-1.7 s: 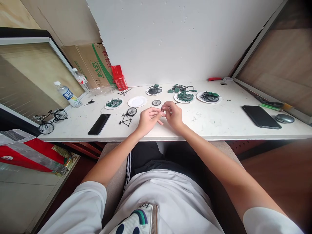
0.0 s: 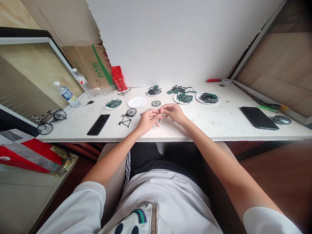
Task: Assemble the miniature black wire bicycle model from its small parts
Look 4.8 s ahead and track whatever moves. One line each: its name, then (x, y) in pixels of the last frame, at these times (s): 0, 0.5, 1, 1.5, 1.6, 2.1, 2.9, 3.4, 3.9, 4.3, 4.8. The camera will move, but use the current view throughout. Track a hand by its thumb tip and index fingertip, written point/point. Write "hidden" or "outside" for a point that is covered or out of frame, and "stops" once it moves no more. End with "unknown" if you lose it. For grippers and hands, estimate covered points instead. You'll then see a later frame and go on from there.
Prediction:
small thin screwdriver: hidden (177, 114) (177, 113) (172, 100) (168, 103) (163, 108) (163, 109) (162, 111) stops
right hand: (159, 110)/(159, 111) (175, 107)/(174, 109) (176, 113)/(176, 115) (170, 98)/(170, 101) (170, 98)/(170, 102) (163, 107)/(163, 107) (163, 107)/(164, 110) (163, 107)/(163, 111) (164, 107)/(164, 113) (163, 108)/(164, 112) (162, 109)/(164, 112)

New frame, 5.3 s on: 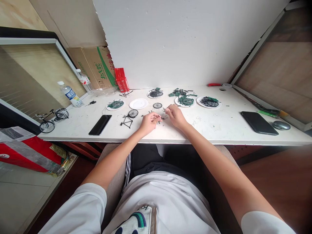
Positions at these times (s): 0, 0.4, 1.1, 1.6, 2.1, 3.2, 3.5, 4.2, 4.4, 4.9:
small thin screwdriver: (166, 112) (179, 112) (183, 115) stops
left hand: (163, 117)/(160, 118) (160, 115)/(160, 117) (160, 115)/(160, 117) (161, 116)/(160, 117) (161, 116)/(161, 118) (164, 119)/(162, 121) (164, 120)/(163, 122) stops
right hand: (166, 108)/(167, 114) (174, 110)/(177, 112) (164, 115)/(162, 113) (164, 117)/(161, 110) (164, 119)/(162, 113) (163, 119)/(161, 115) stops

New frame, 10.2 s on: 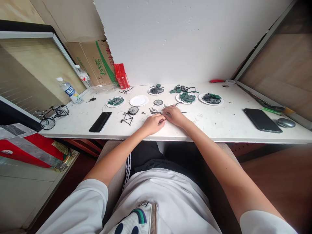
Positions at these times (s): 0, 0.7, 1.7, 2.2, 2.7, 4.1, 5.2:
small black bicycle part: (161, 121) (161, 121) (162, 120) (161, 119) (159, 115) (156, 113) (156, 114)
left hand: (164, 121)/(163, 124) (164, 121)/(163, 124) (165, 121)/(163, 124) (164, 119)/(163, 122) (162, 116)/(162, 117) (160, 113)/(158, 115) (161, 113)/(160, 115)
right hand: (164, 115)/(163, 116) (166, 114)/(164, 117) (167, 113)/(164, 116) (169, 110)/(166, 113) (167, 111)/(164, 112) (165, 113)/(163, 112) (169, 111)/(164, 113)

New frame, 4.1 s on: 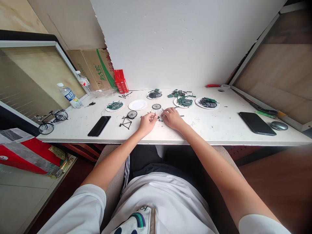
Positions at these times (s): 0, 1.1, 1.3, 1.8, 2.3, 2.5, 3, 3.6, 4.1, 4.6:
small black bicycle part: (154, 116) (155, 118) (155, 118) (156, 118) (158, 120) (158, 120) (158, 121) (159, 123) stops
left hand: (158, 116)/(157, 119) (159, 117)/(158, 119) (159, 117)/(159, 119) (160, 118)/(159, 120) (161, 120)/(160, 122) (161, 121)/(160, 123) (161, 122)/(161, 124) stops

